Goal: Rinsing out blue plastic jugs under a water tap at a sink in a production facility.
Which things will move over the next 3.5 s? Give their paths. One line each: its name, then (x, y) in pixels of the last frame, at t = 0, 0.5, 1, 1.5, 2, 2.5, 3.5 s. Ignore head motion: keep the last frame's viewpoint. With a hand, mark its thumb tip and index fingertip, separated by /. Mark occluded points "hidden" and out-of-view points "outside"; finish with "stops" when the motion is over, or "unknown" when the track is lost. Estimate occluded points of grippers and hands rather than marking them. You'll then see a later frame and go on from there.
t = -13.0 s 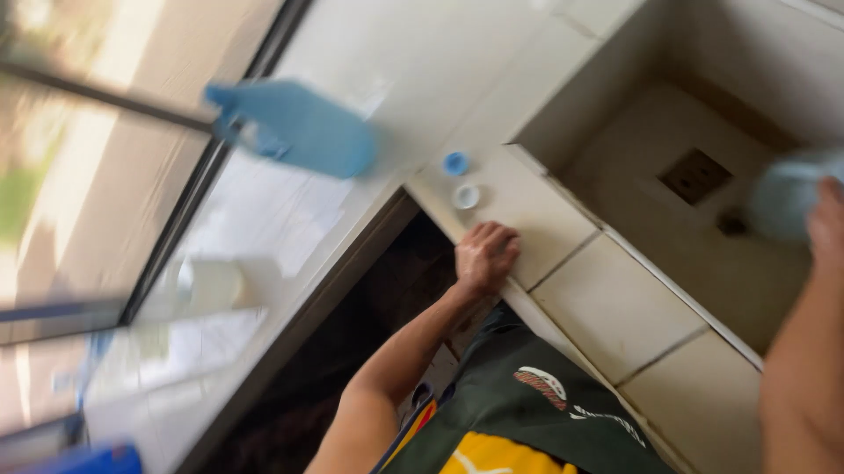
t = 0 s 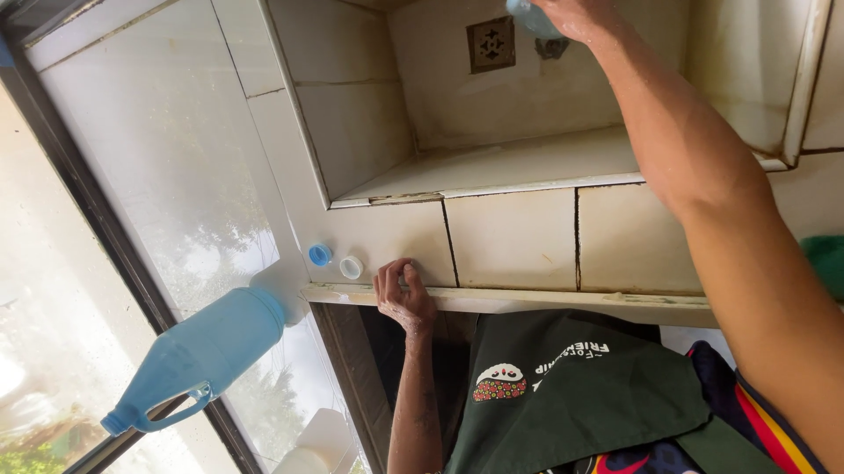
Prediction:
translucent light blue plastic jug: hidden hidden hidden outside outside (528, 13) outside
left hand: (407, 266)/(413, 263) (406, 267)/(413, 264) (439, 207)/(433, 197) outside/(519, 6) outside outside outside

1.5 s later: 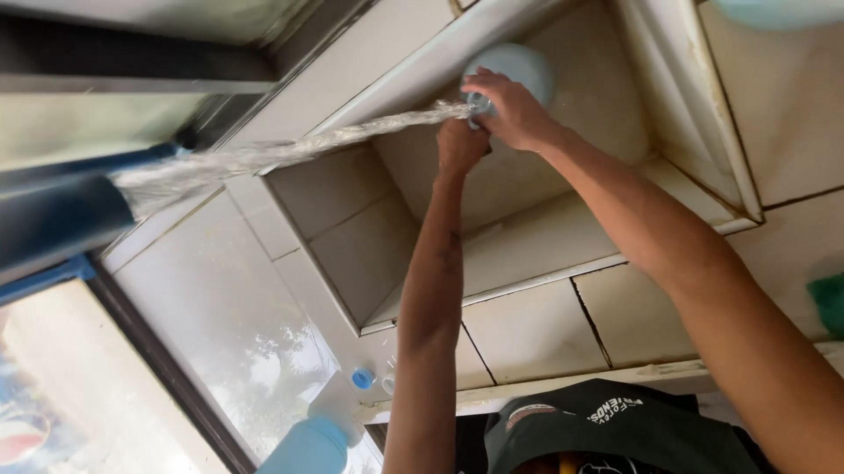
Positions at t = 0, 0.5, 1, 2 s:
translucent light blue plastic jug: (510, 78) (508, 81) (472, 164) (478, 158)
left hand: (483, 119)/(475, 124) (499, 110)/(482, 99) (467, 135)/(423, 110) (458, 136)/(426, 111)
right hand: (479, 119)/(464, 90) (480, 114)/(468, 68) (464, 148)/(461, 59) (586, 236)/(598, 206)

